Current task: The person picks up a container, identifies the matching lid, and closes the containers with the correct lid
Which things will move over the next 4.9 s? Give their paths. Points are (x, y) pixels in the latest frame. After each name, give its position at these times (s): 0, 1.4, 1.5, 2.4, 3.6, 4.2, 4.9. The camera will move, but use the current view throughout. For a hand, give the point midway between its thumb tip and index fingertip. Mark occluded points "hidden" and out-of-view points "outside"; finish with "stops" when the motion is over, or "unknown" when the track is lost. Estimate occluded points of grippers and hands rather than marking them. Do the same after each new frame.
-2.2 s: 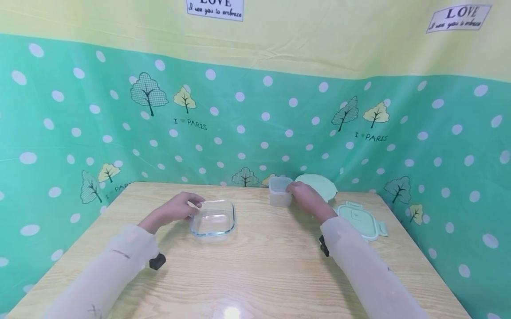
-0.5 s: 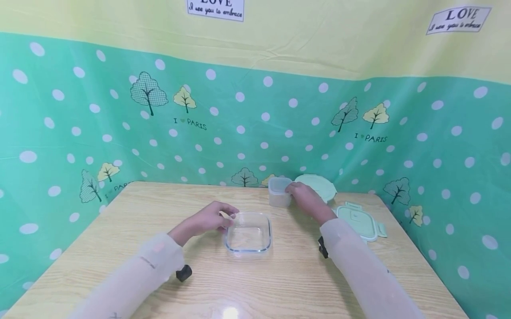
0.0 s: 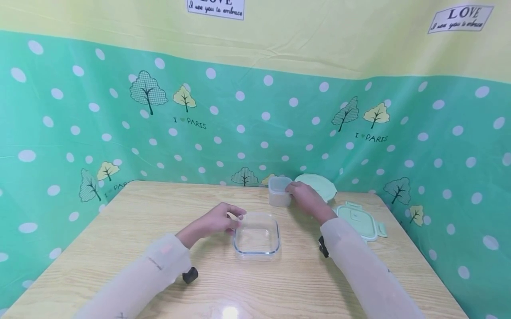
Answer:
square clear glass container: (257, 237) (269, 237) stops
left hand: (240, 222) (251, 222) stops
right hand: (285, 194) (304, 197) (310, 198) (364, 209) (369, 224) (373, 219) (380, 205)

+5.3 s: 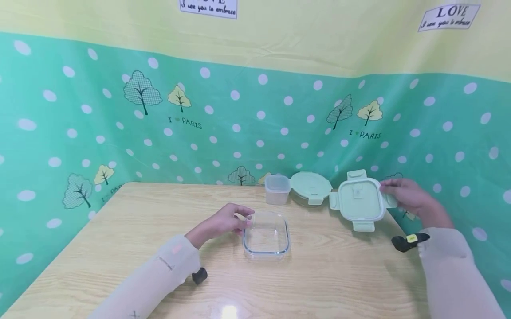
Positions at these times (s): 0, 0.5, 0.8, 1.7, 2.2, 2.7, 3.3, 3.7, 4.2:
square mint green lid with flaps: (360, 200) (345, 189) (323, 186) (281, 185) (268, 188) (266, 190) (267, 189) (267, 186) (268, 183)
left hand: (248, 221) (248, 221) (248, 221) (248, 220) (243, 193) (241, 188) (241, 186) (241, 186) (237, 184)
right hand: (378, 187) (364, 176) (342, 177) (299, 177) (286, 181) (284, 182) (287, 185) (292, 187) (295, 186)

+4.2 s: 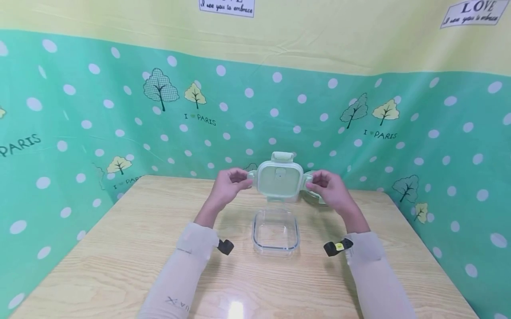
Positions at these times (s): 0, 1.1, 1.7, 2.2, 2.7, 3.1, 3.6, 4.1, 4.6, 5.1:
square mint green lid with flaps: (279, 180) (276, 184) (276, 185) (276, 192) (278, 207) (277, 218) (276, 227) stops
left hand: (249, 181) (245, 187) (245, 189) (244, 197) (245, 213) (242, 221) (240, 230) (240, 232) (240, 234) (241, 237)
right hand: (306, 184) (305, 192) (304, 192) (304, 198) (308, 211) (306, 225) (306, 235) stops

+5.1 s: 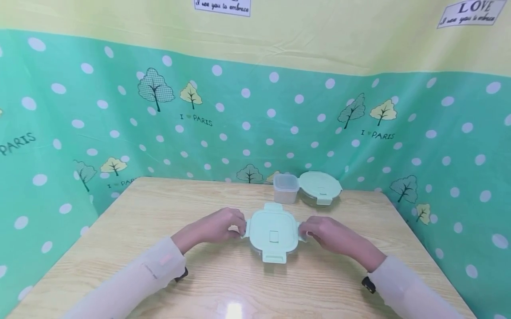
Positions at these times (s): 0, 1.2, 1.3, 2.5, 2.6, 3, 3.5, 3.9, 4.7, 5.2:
left hand: (238, 239) (246, 235) (246, 235) (243, 234) (244, 233) (244, 237) (252, 247) (255, 250) (269, 227) (265, 231)
right hand: (302, 239) (295, 236) (295, 237) (294, 238) (294, 238) (294, 238) (293, 222) (292, 219) (276, 242) (278, 242)

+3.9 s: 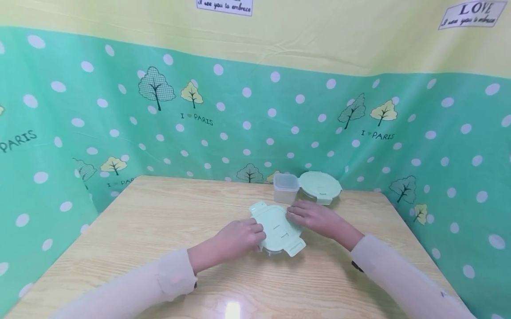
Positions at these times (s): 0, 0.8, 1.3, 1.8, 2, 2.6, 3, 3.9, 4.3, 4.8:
left hand: (256, 249) (269, 227) (266, 230) (263, 233) (262, 235) (248, 231) (242, 231) stops
right hand: (293, 218) (277, 241) (278, 241) (281, 233) (281, 230) (290, 228) stops

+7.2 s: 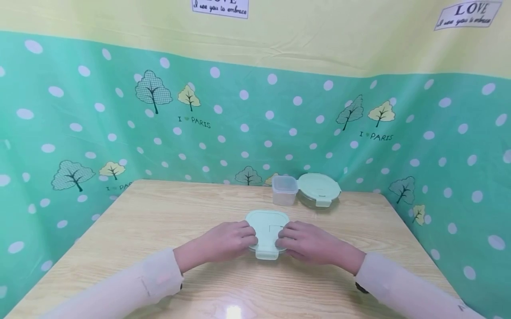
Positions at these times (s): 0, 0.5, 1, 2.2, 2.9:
square clear glass container: (267, 239) (261, 233) (253, 222) (247, 197) (249, 193)
square mint green lid with flaps: (267, 231) (261, 225) (253, 214) (247, 190) (249, 186)
left hand: (248, 247) (242, 241) (237, 233) (232, 205) (235, 200)
right hand: (280, 252) (273, 243) (263, 231) (254, 206) (258, 201)

